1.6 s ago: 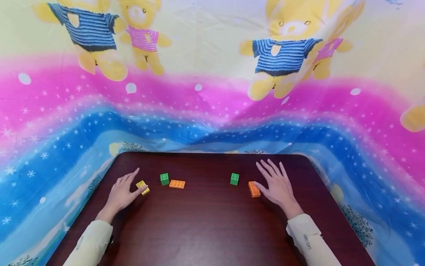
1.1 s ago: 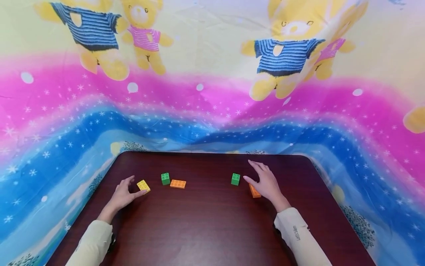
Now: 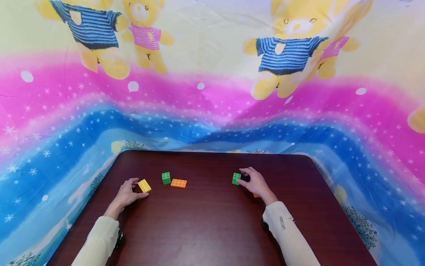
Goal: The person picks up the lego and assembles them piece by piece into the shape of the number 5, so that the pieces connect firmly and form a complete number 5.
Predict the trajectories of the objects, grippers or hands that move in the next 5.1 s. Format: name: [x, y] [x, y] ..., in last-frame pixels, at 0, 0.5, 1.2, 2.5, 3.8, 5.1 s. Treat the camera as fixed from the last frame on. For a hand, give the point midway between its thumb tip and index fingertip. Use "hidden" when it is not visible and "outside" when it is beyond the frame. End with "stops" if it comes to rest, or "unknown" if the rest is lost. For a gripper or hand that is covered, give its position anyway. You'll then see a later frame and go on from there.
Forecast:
yellow flat lego plate: [144, 186] [145, 186] [145, 186] [167, 192] [190, 215] [190, 218]
left hand: [144, 187] [144, 188] [144, 189] [166, 193] [192, 218] [193, 215]

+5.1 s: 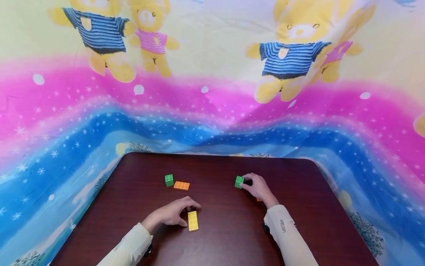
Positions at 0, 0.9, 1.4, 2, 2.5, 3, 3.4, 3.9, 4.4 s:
yellow flat lego plate: [193, 221] [196, 224] [202, 227] [206, 233] stops
green square lego brick: [239, 182] [240, 182] [239, 182] [239, 182] [240, 182] [240, 181] [238, 183] [233, 191] [229, 197]
left hand: [196, 218] [195, 224] [199, 227] [204, 234] stops
right hand: [243, 182] [243, 182] [243, 183] [243, 183] [243, 182] [244, 182] [241, 184] [236, 193] [232, 200]

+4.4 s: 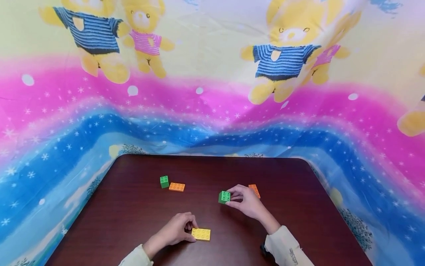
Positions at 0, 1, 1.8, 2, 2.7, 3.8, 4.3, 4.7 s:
green square lego brick: [224, 197] [216, 214] [210, 228] [209, 230] [208, 231] stops
right hand: [228, 200] [220, 217] [213, 233] [213, 234] [210, 234] stops

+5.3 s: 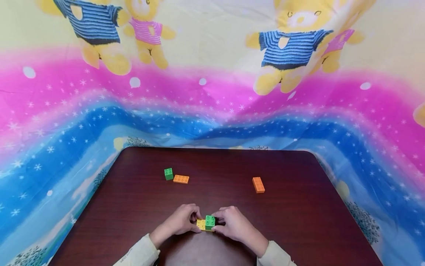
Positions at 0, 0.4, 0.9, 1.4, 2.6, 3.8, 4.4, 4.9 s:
right hand: [213, 225] [213, 225] [214, 225] [212, 224] [213, 226] [222, 217] [246, 185] [260, 179]

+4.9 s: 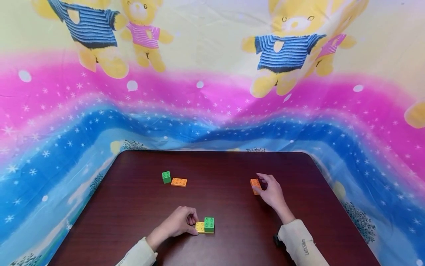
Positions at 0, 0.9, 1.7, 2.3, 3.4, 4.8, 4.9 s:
thick orange rectangular lego brick: [255, 186] [256, 185] [255, 184] [251, 185] [233, 195] [212, 214] [211, 214]
right hand: [258, 181] [258, 185] [258, 185] [254, 185] [235, 196] [214, 216] [213, 217]

